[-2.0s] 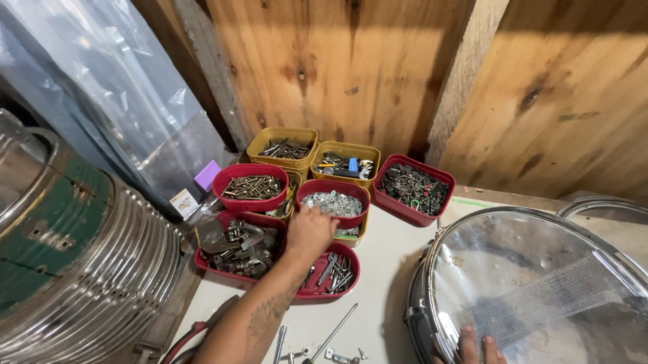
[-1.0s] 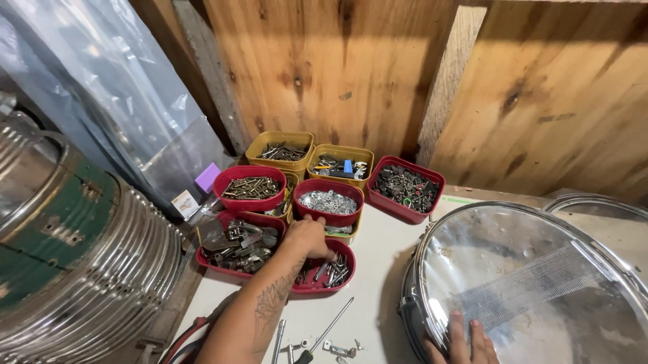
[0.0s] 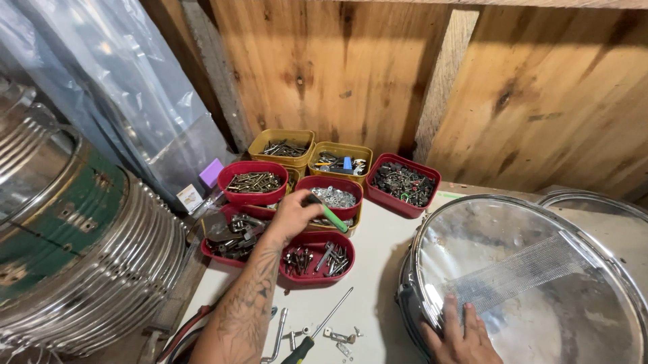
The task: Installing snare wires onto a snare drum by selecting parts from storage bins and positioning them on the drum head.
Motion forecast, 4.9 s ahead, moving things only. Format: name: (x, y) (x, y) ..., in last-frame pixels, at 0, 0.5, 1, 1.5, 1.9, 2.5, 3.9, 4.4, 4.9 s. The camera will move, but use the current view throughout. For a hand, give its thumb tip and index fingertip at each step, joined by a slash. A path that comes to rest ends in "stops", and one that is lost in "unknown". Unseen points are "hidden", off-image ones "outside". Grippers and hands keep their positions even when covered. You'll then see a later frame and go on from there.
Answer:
green marker with black cap: (330, 215) (364, 304) (411, 357) (408, 361) outside (333, 321) (374, 338) (379, 334) (383, 330)
left hand: (322, 210)/(323, 206) (361, 309)/(370, 292) outside/(407, 361) outside/(407, 359) (404, 360)/outside (325, 334)/(330, 318) (381, 337)/(380, 327) (384, 334)/(385, 322) (388, 334)/(388, 321)
right hand: (434, 339)/(423, 319) (432, 350)/(421, 321) (439, 347)/(422, 318) (437, 345)/(420, 317) (438, 344)/(421, 319) (432, 349)/(421, 318) (417, 356)/(419, 328) stops

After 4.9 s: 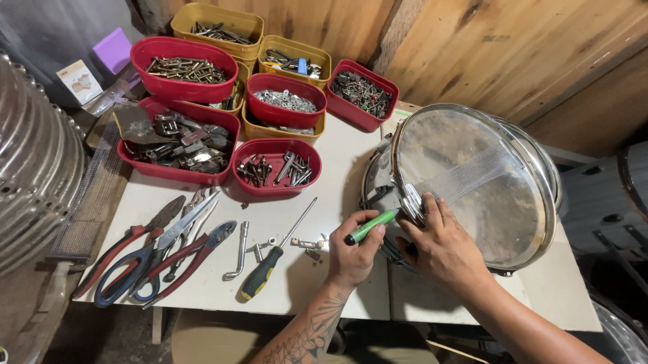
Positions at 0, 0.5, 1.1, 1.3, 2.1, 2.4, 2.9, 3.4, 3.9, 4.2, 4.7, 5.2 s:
green marker with black cap: (372, 225) (372, 225) (373, 225) (374, 227) (376, 228) (363, 228) (360, 238) (368, 226) (376, 230) (407, 215) (445, 188) (435, 186)
left hand: (382, 226)/(378, 216) (382, 225)/(377, 216) (383, 225)/(378, 216) (385, 227)/(381, 218) (386, 228)/(381, 220) (374, 225)/(372, 218) (368, 240)/(365, 232) (383, 229)/(375, 218) (385, 237)/(377, 224) (418, 222)/(412, 207) (456, 195)/(442, 192) (445, 193)/(431, 189)
right hand: (402, 245)/(401, 220) (404, 245)/(402, 221) (401, 244)/(401, 220) (401, 243)/(400, 219) (404, 243)/(402, 221) (401, 243)/(401, 221) (398, 241)/(402, 215) (414, 237)/(395, 215) (413, 235)/(399, 215) (399, 235)/(400, 217) (394, 238)/(396, 211) (392, 239)/(400, 203)

